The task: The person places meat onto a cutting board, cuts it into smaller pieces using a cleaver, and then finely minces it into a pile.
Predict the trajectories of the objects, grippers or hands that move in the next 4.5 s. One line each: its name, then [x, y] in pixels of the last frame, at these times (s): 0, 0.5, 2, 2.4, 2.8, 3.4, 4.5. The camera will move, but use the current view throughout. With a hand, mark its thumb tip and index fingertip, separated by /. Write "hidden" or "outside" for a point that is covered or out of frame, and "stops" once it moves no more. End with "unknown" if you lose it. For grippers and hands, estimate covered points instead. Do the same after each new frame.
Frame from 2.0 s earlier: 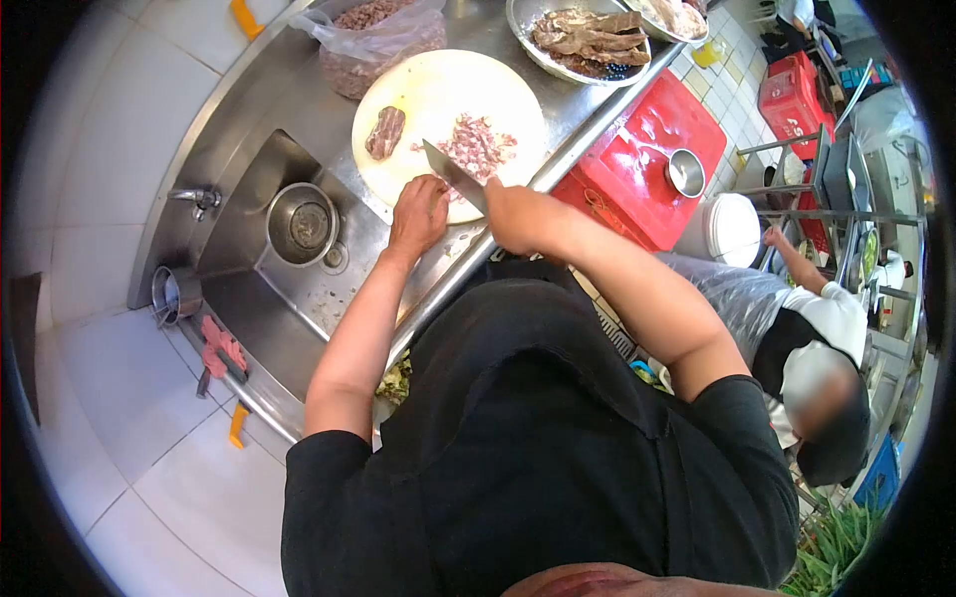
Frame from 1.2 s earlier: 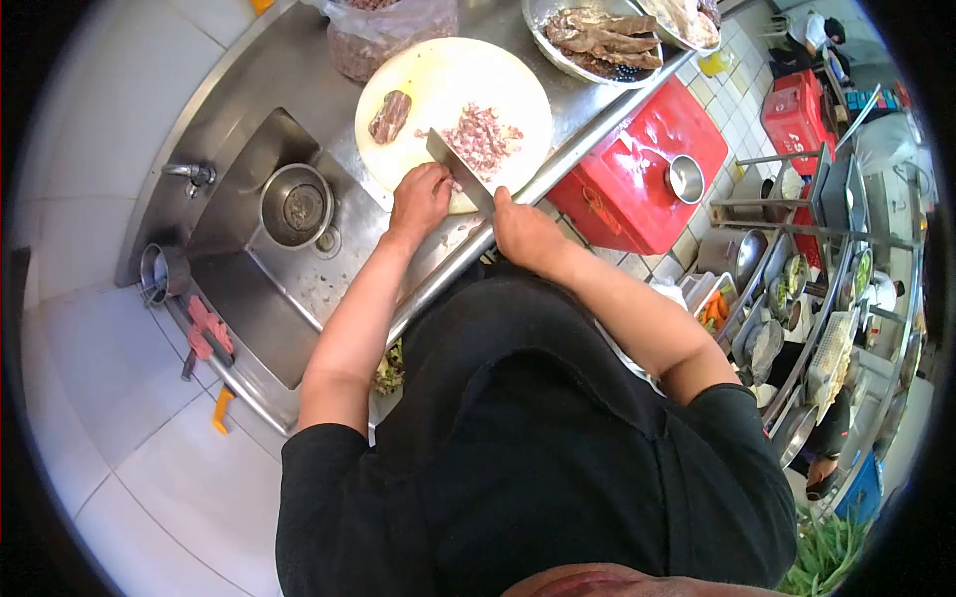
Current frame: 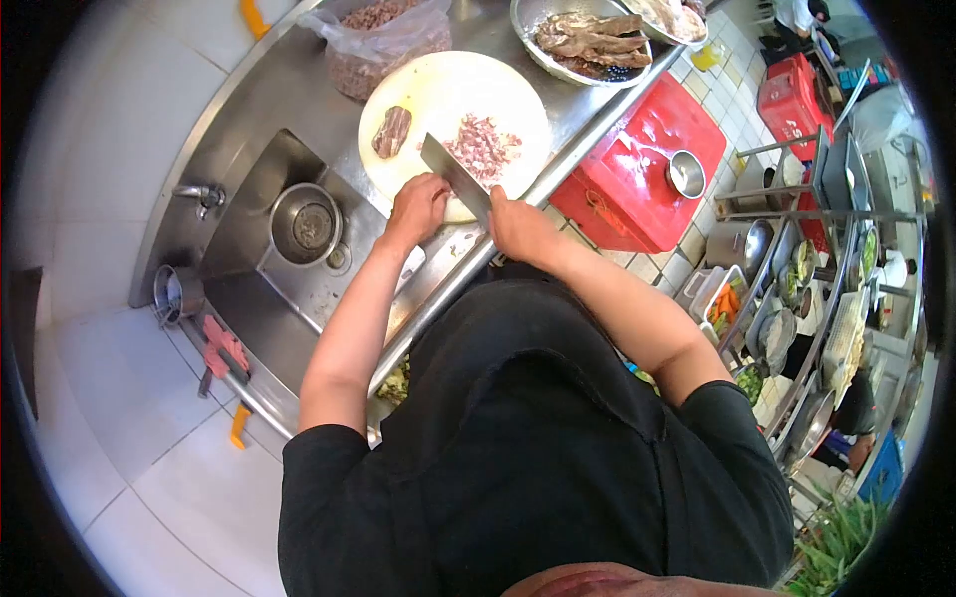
cleaver with wooden handle: [460, 179] [516, 138] [486, 77] [443, 10] [538, 120] [552, 189] [551, 190]
pile of diced meat: [481, 148] [478, 153] [463, 35] [394, 8] hidden hidden hidden
left hand: [446, 191]/[446, 184] [459, 167]/[430, 131] [476, 26]/[461, 16] outside [457, 77]/[460, 73] [441, 182]/[456, 169] [409, 123]/[389, 103]
right hand: [499, 213]/[501, 203] [551, 171]/[548, 160] [476, 85]/[479, 88] [457, 20]/[454, 23] [555, 142]/[556, 149] [575, 221]/[577, 217] [570, 223]/[570, 219]

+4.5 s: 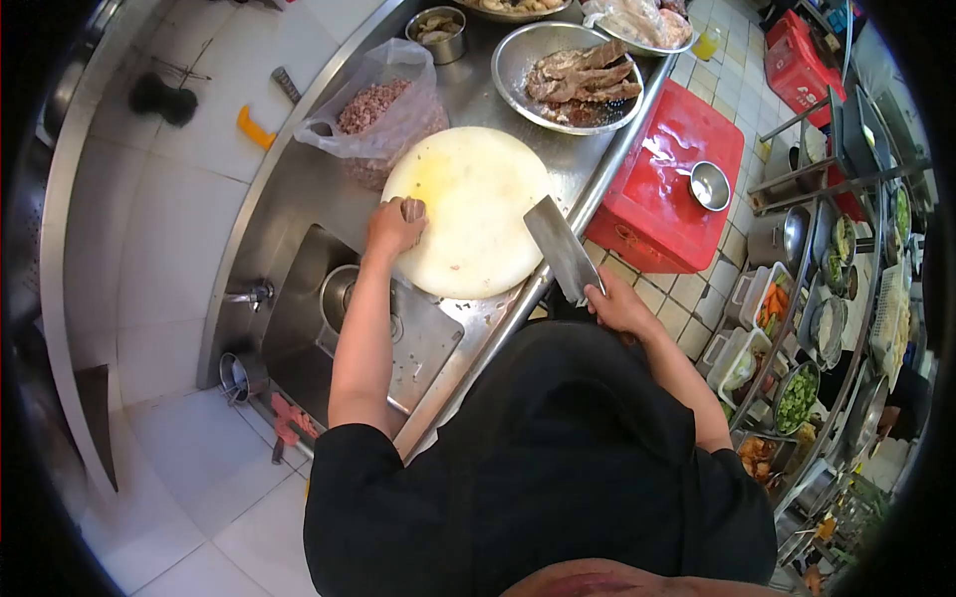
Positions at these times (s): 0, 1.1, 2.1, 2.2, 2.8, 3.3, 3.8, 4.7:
cleaver with wooden handle: [565, 254] [560, 229] [532, 234] [522, 227] [519, 251] [525, 260] [494, 244] [491, 256]
brownish chunk of meat: [411, 212] [501, 232] [498, 235] [498, 234] [496, 233] [495, 238] [487, 226] [494, 236]
left hand: [422, 213]/[401, 195] [490, 244]/[487, 224] [492, 247]/[489, 235] [492, 246]/[490, 235] [488, 248]/[484, 241] [487, 253]/[483, 248] [478, 251]/[474, 247] [490, 261]/[479, 255]
right hand: [587, 284]/[588, 277] [575, 259]/[577, 253] [552, 260]/[564, 257] [543, 250]/[555, 247] [538, 267]/[545, 264] [549, 280]/[560, 275] [520, 264]/[531, 255] [513, 284]/[523, 272]

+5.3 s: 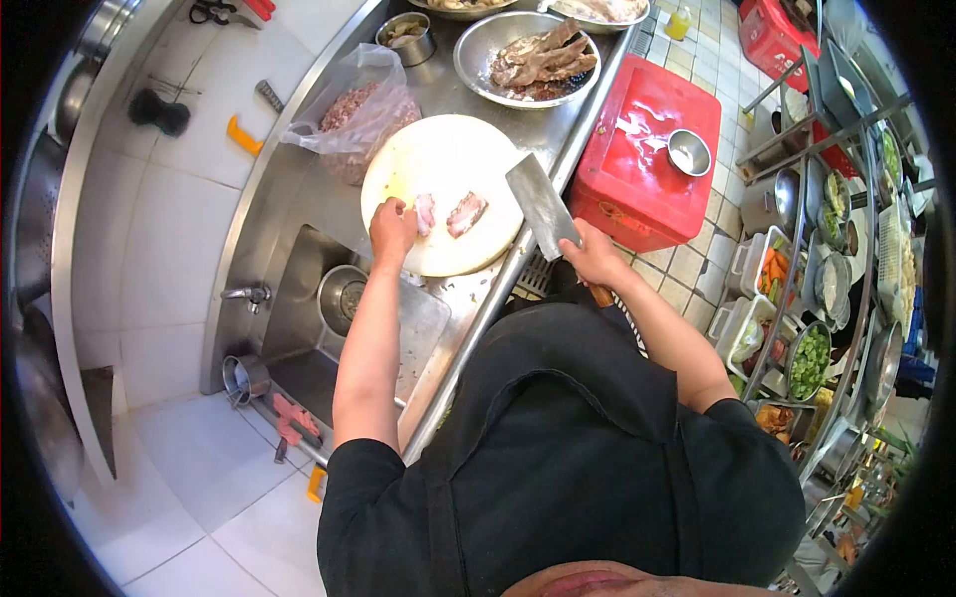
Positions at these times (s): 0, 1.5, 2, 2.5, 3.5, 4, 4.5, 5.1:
cleaver with wooden handle: [544, 209] [511, 199] [516, 210] [517, 217] [498, 227] [491, 228] [502, 238] [474, 246]
brownish chunk of meat: [466, 213] [478, 217] [479, 217] [481, 226] [477, 226] [468, 219] [478, 229] [469, 230]
left hand: [411, 210]/[403, 205] [482, 224]/[475, 210] [479, 226]/[474, 212] [470, 226]/[471, 218] [466, 240]/[462, 229] [461, 238]/[459, 232] [467, 245]/[462, 233] [458, 254]/[453, 240]
right hand: [559, 240]/[563, 235] [530, 219]/[539, 215] [537, 227]/[542, 219] [536, 236]/[541, 230] [518, 245]/[528, 241] [512, 248]/[519, 240] [527, 254]/[535, 246] [513, 271]/[513, 264]

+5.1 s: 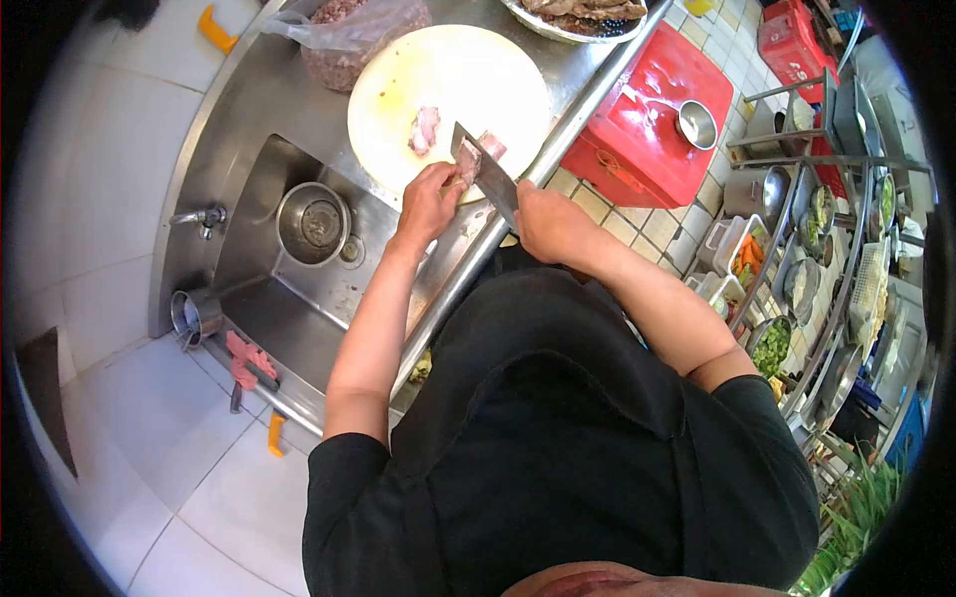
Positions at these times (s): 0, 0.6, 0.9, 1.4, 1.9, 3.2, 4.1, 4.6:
cleaver with wooden handle: [490, 176] [513, 166] [543, 148] [531, 136] [532, 147] [509, 152] [501, 161] [532, 162]
brownish chunk of meat: [475, 157] [475, 154] [489, 149] [496, 148] [493, 149] [486, 146] [485, 157] [478, 154]
left hand: [462, 182]/[459, 166] [479, 177]/[464, 163] [490, 161]/[478, 134] [494, 158]/[491, 137] [491, 157]/[487, 138] [480, 157]/[482, 144] [483, 169]/[478, 150] [480, 164]/[473, 144]
right hand: [533, 212]/[532, 203] [537, 202]/[548, 193] [564, 179]/[569, 174] [548, 166]/[549, 169] [551, 176]/[551, 182] [528, 176]/[531, 182] [519, 190]/[527, 189] [553, 195]/[555, 185]

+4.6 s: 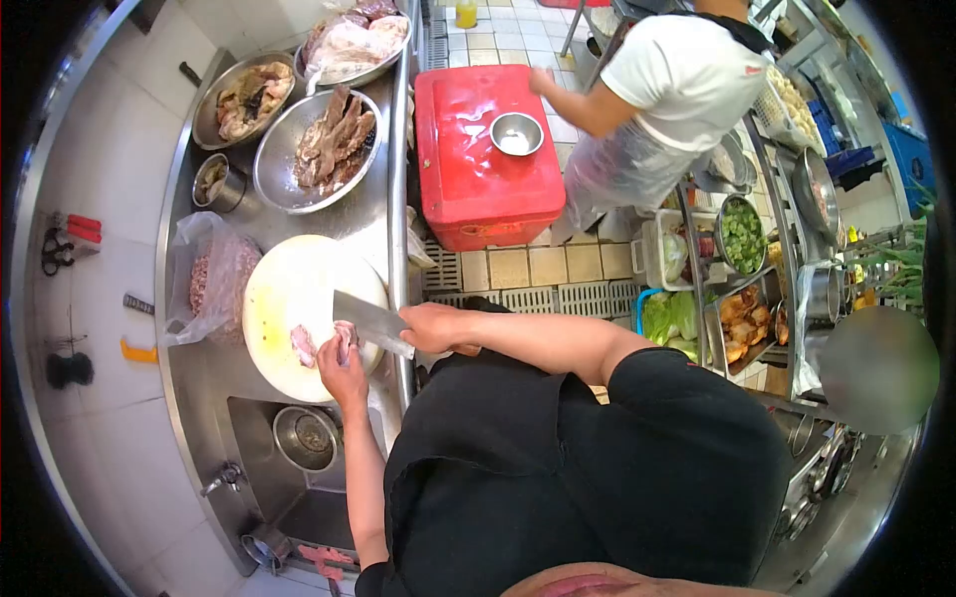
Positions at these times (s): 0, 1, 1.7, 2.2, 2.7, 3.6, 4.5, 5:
cleaver with wooden handle: [373, 322] [389, 299] [387, 296] [380, 298] [371, 303] [342, 311] [336, 328] [330, 327]
left hand: [352, 343]/[338, 333] [358, 332]/[345, 311] [354, 363]/[338, 350] [321, 338]/[316, 331] [325, 327]/[321, 310] [344, 336]/[332, 321] stops
right hand: [404, 334]/[406, 321] [416, 312]/[424, 304] [416, 306]/[418, 296] [411, 308]/[415, 296] [403, 310]/[406, 296] [382, 319]/[384, 307] [378, 335]/[379, 323] [373, 337]/[376, 330]

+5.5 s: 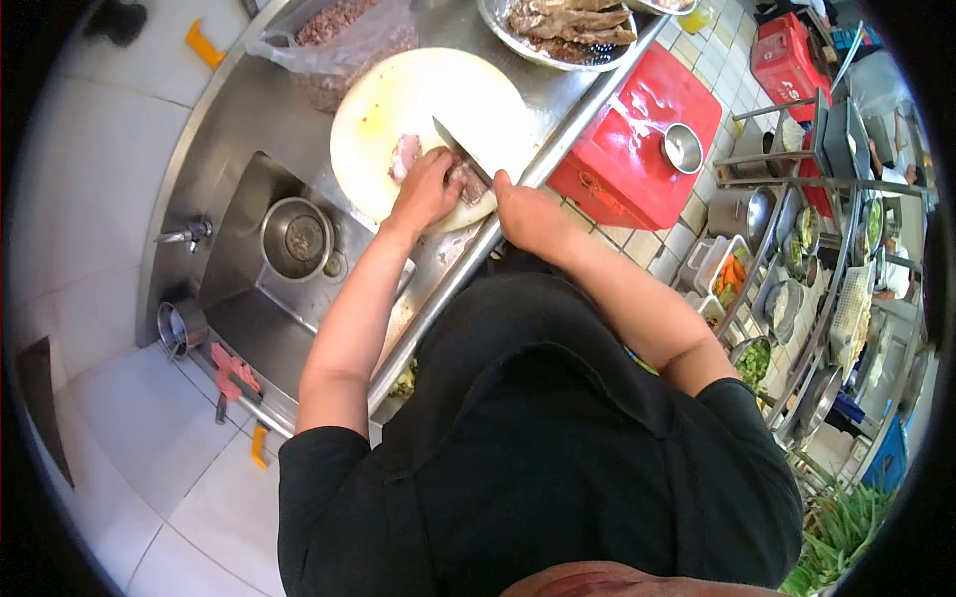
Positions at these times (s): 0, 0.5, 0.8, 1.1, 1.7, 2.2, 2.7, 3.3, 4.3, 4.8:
cleaver with wooden handle: [468, 157] [477, 171] [471, 172] [470, 161] [472, 175] [478, 178] [473, 181] [471, 184] [466, 187] [463, 188]
left hand: [461, 176]/[456, 155] [455, 173]/[450, 156] [455, 173]/[449, 157] [456, 175]/[449, 162] [456, 175]/[449, 165] [455, 178]/[449, 168] [454, 177]/[450, 169] [451, 179]/[446, 170] stops
right hand: [510, 199]/[510, 189] [519, 214]/[521, 204] [515, 213]/[515, 204] [515, 199]/[513, 186] [517, 223]/[517, 209] [526, 218]/[525, 202] [517, 226]/[517, 213] [515, 226]/[515, 211] [516, 234]/[513, 219] [507, 233]/[507, 222]

